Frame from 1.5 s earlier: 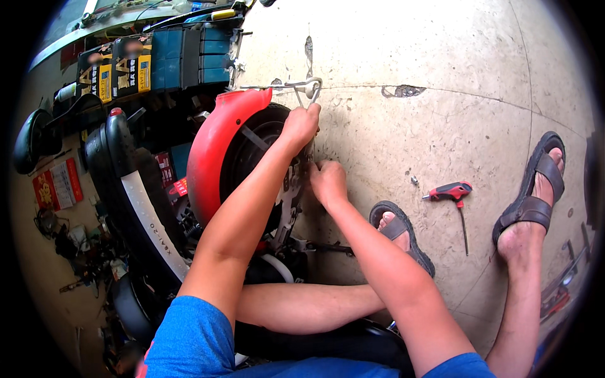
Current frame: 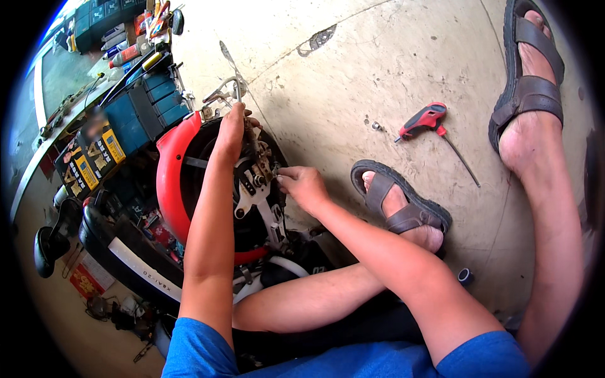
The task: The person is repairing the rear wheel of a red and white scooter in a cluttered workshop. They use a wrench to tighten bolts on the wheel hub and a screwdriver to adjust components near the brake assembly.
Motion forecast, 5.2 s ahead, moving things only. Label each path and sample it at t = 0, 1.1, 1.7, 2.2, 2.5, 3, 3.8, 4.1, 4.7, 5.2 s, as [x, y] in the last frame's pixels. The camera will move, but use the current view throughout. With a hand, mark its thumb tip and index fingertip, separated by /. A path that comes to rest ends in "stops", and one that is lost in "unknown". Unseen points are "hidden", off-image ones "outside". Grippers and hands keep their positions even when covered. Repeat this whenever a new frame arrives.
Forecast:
red and white scooter: [189, 232] [189, 232] [188, 230] [187, 230] [191, 231] [198, 240] stops
small silver bolt: [278, 178] [274, 163] [270, 163] [263, 161] [265, 161] [266, 160] hidden hidden hidden hidden
right hand: [281, 179]/[282, 173] [275, 164]/[278, 161] [274, 163]/[277, 159] [268, 166]/[269, 160] [269, 163]/[269, 160] [268, 161]/[277, 162] [268, 158]/[279, 163] [270, 161]/[280, 162] [266, 159]/[276, 167] [271, 163]/[273, 159]

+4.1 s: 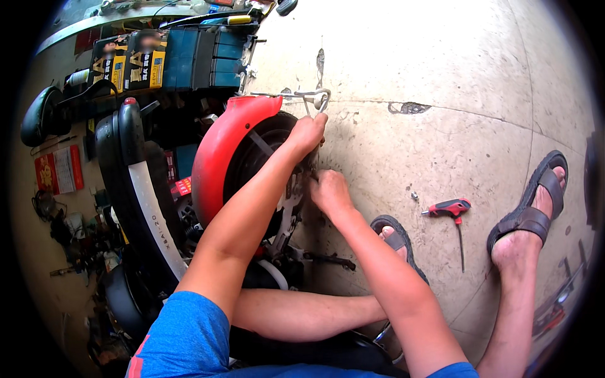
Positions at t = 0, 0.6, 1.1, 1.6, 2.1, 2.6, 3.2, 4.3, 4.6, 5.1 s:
red and black T-handle hex wrench: [454, 214] [454, 214] [454, 214] [454, 214] [454, 214] [454, 214] [454, 214] [454, 214] [442, 208] [463, 219]
red and white scooter: [202, 210] [203, 212] [204, 211] [204, 211] [203, 211] [204, 209] [206, 211] [207, 211] [213, 204] [218, 197]
left hand: [323, 115]/[320, 138] [322, 116]/[320, 138] [323, 116]/[321, 138] [323, 117]/[320, 138] [323, 116]/[321, 139] [324, 116]/[322, 138] [324, 116]/[321, 137] [325, 117]/[321, 132] [328, 113]/[324, 126] [331, 104]/[319, 113]
right hand: [311, 177]/[317, 182] [310, 173]/[312, 184] [312, 178]/[314, 176] [312, 174]/[315, 181] [311, 176]/[317, 182] [318, 185]/[317, 182] [318, 187]/[317, 184] [389, 187]/[398, 185] [447, 205]/[449, 198] [472, 210]/[485, 195]

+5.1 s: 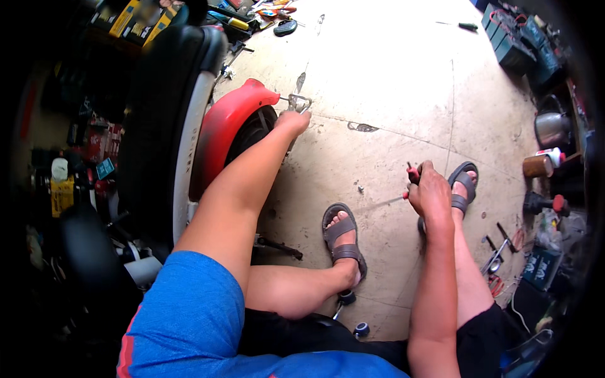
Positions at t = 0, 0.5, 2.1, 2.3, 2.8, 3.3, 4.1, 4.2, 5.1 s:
red and black T-handle hex wrench: [408, 192] [367, 191] [336, 182] [338, 174] [339, 178] [336, 177] stops
red and white scooter: [191, 165] [197, 199] stops
left hand: [310, 112]/[293, 117] [344, 157]/[340, 169] [301, 162]/[302, 157] [302, 161]/[302, 158] [300, 162]/[301, 159] [296, 160]/[299, 160] [295, 162]/[298, 163] [294, 161]/[297, 162] [306, 165]/[311, 166]
right hand: [414, 185]/[423, 176] [373, 187]/[381, 184] [352, 172]/[348, 176] [345, 181]/[359, 156] [357, 188]/[361, 169] [347, 185]/[353, 166] [348, 182]/[358, 166] [345, 191]/[351, 169] [344, 192]/[343, 176]

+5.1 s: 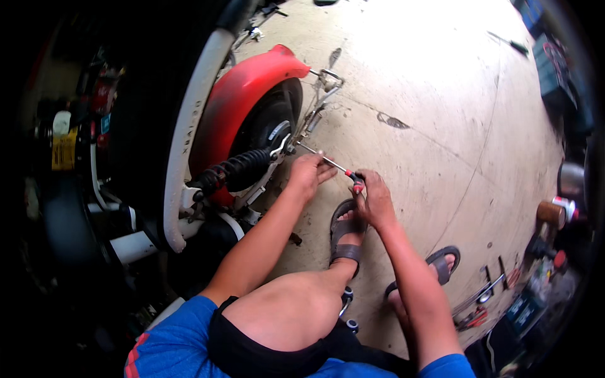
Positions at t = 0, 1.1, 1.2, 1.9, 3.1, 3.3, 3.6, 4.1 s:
red and black T-handle hex wrench: [347, 173] [382, 175] [404, 172] [423, 195] [368, 210] [367, 206] [345, 202] [336, 195]
red and white scooter: [192, 176] [185, 143] [195, 142] [193, 174] stops
small silver bolt: hidden hidden [384, 189] [371, 178] [324, 162] [321, 164] [300, 159] [292, 155]
left hand: [321, 152]/[326, 154] [316, 111]/[303, 112] [323, 109]/[308, 103] [375, 182]/[375, 174] [321, 158]/[325, 157] [317, 160]/[318, 159] [297, 154]/[299, 154] [288, 152]/[294, 150]
right hand: [356, 189]/[359, 173] [386, 182]/[386, 176] [406, 176]/[407, 175] [424, 197]/[426, 194] [374, 219]/[374, 212] [372, 216]/[373, 208] [348, 209]/[349, 203] [338, 202]/[340, 195]

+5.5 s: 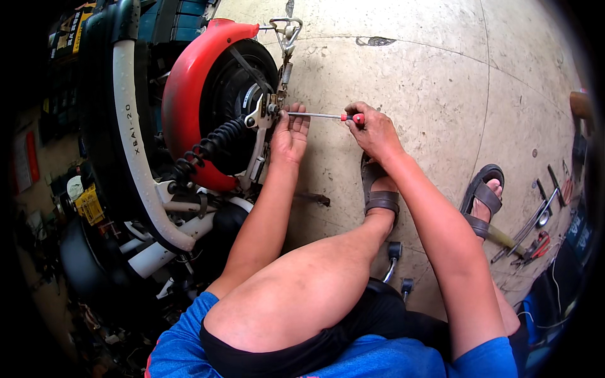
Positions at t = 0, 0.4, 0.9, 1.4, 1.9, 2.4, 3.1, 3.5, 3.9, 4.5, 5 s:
red and black T-handle hex wrench: [344, 117] [339, 130] [341, 133] [342, 127] [338, 129] [310, 128] [340, 127] [333, 139] [340, 130] [340, 123] [342, 119]
red and white scooter: [171, 175] [171, 175] [171, 175] [154, 142] [151, 147] [153, 144] [152, 148] [152, 143] [170, 163] stops
small silver bolt: [283, 112] [282, 112] [280, 112] [290, 108] [290, 109] [292, 103] [285, 109] [283, 112] [280, 112] stops
left hand: [281, 111]/[287, 107] [280, 110]/[288, 109] [285, 72]/[279, 64] [296, 66]/[267, 73] [285, 65]/[271, 72] [288, 69]/[280, 70] [283, 69]/[279, 72] [285, 70]/[279, 71] [321, 73]/[313, 80] [296, 116]/[301, 114] [294, 111]/[299, 111]
right hand: [349, 121]/[352, 112] [342, 130]/[354, 119] [341, 135]/[353, 123] [343, 131]/[348, 124] [342, 139]/[343, 129] [324, 151]/[326, 141] [345, 137]/[344, 128] [337, 141]/[341, 131] [340, 131]/[349, 116] [354, 143]/[359, 109] [358, 125]/[352, 118]

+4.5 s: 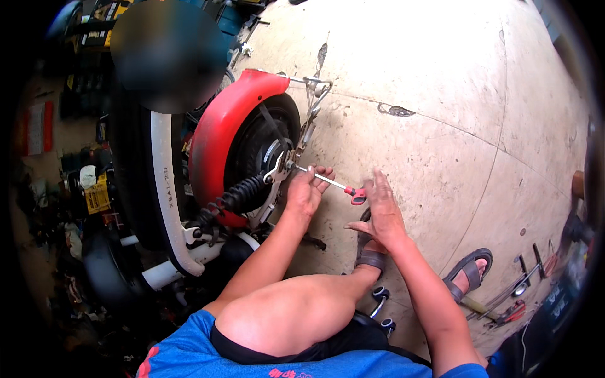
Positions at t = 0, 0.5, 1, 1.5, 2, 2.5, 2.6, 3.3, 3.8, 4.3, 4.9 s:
red and black T-handle hex wrench: [348, 190] [353, 185] [349, 188] [350, 190] [361, 199] [361, 197] [376, 195] [446, 214] stops
red and white scooter: [194, 210] [194, 210] [194, 210] [194, 210] [194, 210] [194, 210] [194, 210] [194, 210] [189, 217] [173, 186] [172, 172]
small silver bolt: [293, 165] [294, 165] [298, 164] [294, 165] [299, 174] [298, 174] [312, 174] [409, 179] hidden hidden [410, 180]
left hand: [310, 167]/[315, 166] [310, 162]/[314, 162] [303, 162]/[309, 163] [296, 162]/[305, 163] [305, 173]/[315, 172] [306, 172]/[314, 173] [319, 173]/[328, 175] [359, 203]/[364, 198] [178, 252]/[169, 245] [141, 210]/[149, 205] [130, 210]/[135, 205]
right hand: [357, 207]/[368, 178] [364, 191]/[360, 182] [359, 192]/[363, 187] [358, 191]/[357, 195] [368, 205]/[368, 197] [368, 201]/[369, 194] [382, 199]/[383, 193] [452, 217]/[458, 204] [239, 229]/[234, 205] [349, 203]/[357, 191] [368, 185]/[373, 173]

